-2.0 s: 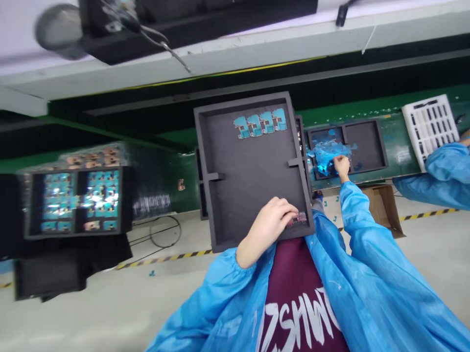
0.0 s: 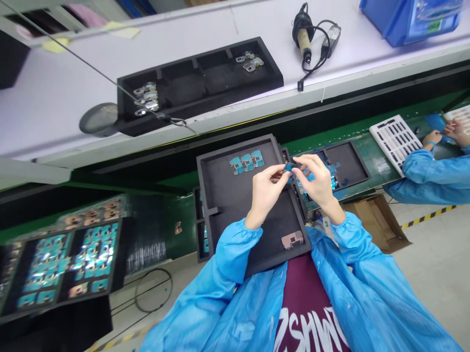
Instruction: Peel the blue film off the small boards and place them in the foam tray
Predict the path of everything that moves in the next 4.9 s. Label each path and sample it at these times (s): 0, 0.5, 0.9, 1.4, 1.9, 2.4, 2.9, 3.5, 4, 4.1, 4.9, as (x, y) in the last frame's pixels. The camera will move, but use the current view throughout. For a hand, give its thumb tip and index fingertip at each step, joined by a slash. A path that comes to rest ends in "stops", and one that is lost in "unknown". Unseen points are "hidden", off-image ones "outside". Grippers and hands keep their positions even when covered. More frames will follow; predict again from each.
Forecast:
small board with peelable blue film: (289, 171) (284, 171) (273, 164) (282, 215) (289, 223) stops
small board with peelable blue film: (258, 158) (258, 158) (258, 158) (258, 158) (258, 158) (258, 159) (267, 167) (273, 185) (272, 185) (272, 186) (264, 184)
left hand: (292, 172)/(292, 167) (284, 172)/(284, 165) (271, 163)/(271, 161) (280, 210)/(283, 211) (282, 215)/(287, 213) (257, 160)/(258, 149) (264, 172)/(255, 170) (276, 183)/(273, 180) (273, 185)/(275, 177) (272, 186)/(272, 177) (265, 183)/(262, 181)
right hand: (296, 167)/(291, 163) (296, 177)/(287, 177) (302, 188)/(295, 188) unknown

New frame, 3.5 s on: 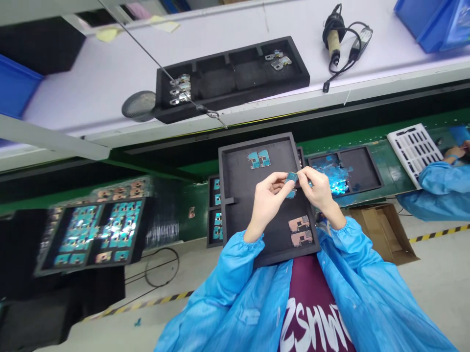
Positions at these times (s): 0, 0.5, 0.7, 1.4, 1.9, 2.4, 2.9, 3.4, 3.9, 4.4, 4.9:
small board with peelable blue film: (292, 184) (291, 184) (291, 185) (282, 181) (297, 208) (296, 212) stops
small board with peelable blue film: (264, 157) (264, 157) (264, 157) (264, 157) (264, 157) (264, 157) (269, 158) (283, 179) (286, 182) (281, 178) (271, 176)
left hand: (295, 182)/(292, 179) (293, 183)/(294, 176) (291, 184)/(290, 176) (283, 180)/(280, 179) (294, 203)/(298, 206) (269, 168)/(275, 166) (268, 160)/(265, 156) (282, 184)/(280, 178) (288, 182)/(286, 178) (279, 178)/(282, 175) (274, 173)/(269, 175)
right hand: (300, 174)/(295, 180) (298, 177)/(290, 173) (296, 179)/(289, 178) (324, 185)/(322, 182) (330, 175)/(329, 176) (330, 172)/(330, 169) (312, 164)/(310, 157) (286, 177)/(287, 179) (292, 178)/(284, 171) (293, 186)/(283, 188) (312, 193)/(309, 193)

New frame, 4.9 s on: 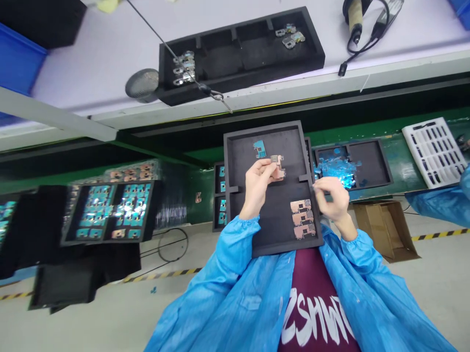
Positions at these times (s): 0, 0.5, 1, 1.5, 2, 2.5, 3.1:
small board with peelable blue film: (277, 167) (299, 190) stops
small board with peelable blue film: (259, 149) (259, 149) (259, 149) (267, 150) (303, 161) (306, 168) (304, 171)
left hand: (281, 164)/(275, 165) (298, 188)/(300, 189) (268, 161)/(270, 161) (268, 152)/(260, 144) (297, 160)/(286, 161) (302, 172)/(302, 169) (302, 171)/(301, 165)
right hand: (319, 187)/(316, 187) (337, 172)/(336, 173) (337, 171)/(337, 171) (343, 162)/(340, 161) (311, 165)/(312, 159) (313, 164)/(305, 163) (309, 170)/(303, 168)

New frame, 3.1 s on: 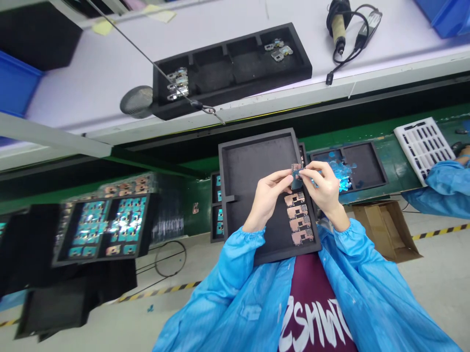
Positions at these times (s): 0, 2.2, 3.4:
small board with peelable blue film: (296, 177) (283, 240) (283, 240)
left hand: (295, 177)/(294, 172) (249, 209)/(248, 203) (244, 214)/(250, 208)
right hand: (302, 176)/(296, 174) (341, 170)/(344, 169) (244, 208)/(250, 208)

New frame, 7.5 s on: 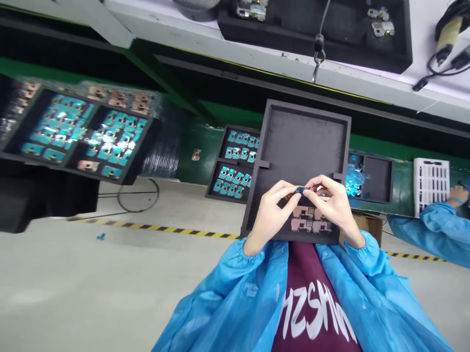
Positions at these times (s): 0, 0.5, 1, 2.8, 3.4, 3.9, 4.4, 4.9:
small board with peelable blue film: hidden hidden hidden (238, 187) (238, 180) (317, 190) (321, 191) (323, 192)
left hand: (300, 194)/(305, 193) (307, 191)/(309, 194) (301, 187)/(301, 181) (245, 183)/(243, 178) (237, 169)/(235, 175) (318, 190)/(318, 189) (322, 190)/(323, 193) (326, 191)/(324, 185)
right hand: (303, 190)/(306, 191) (312, 188)/(306, 188) (314, 206)/(305, 205) unknown

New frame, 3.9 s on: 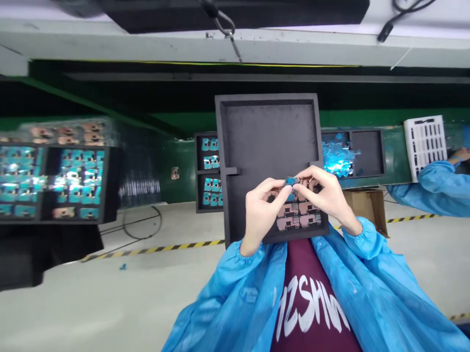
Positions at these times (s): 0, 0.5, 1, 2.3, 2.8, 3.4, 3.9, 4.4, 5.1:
small board with peelable blue film: hidden hidden hidden hidden (220, 197) (210, 192) (280, 191) (284, 193) (267, 221)
left hand: (291, 186)/(292, 185) (296, 185)/(298, 187) (297, 187)/(298, 179) (194, 181)/(198, 169) (230, 196)/(223, 195) (201, 194)/(197, 193) (274, 194)/(276, 193) (282, 193)/(280, 185) (267, 213)/(271, 216)
right hand: (295, 188)/(297, 182) (304, 182)/(298, 182) (306, 190)/(297, 191) (336, 162)/(338, 164) (347, 155)/(347, 158) (268, 190)/(263, 180) (287, 189)/(282, 189) (293, 193)/(284, 194) (348, 170)/(349, 165)

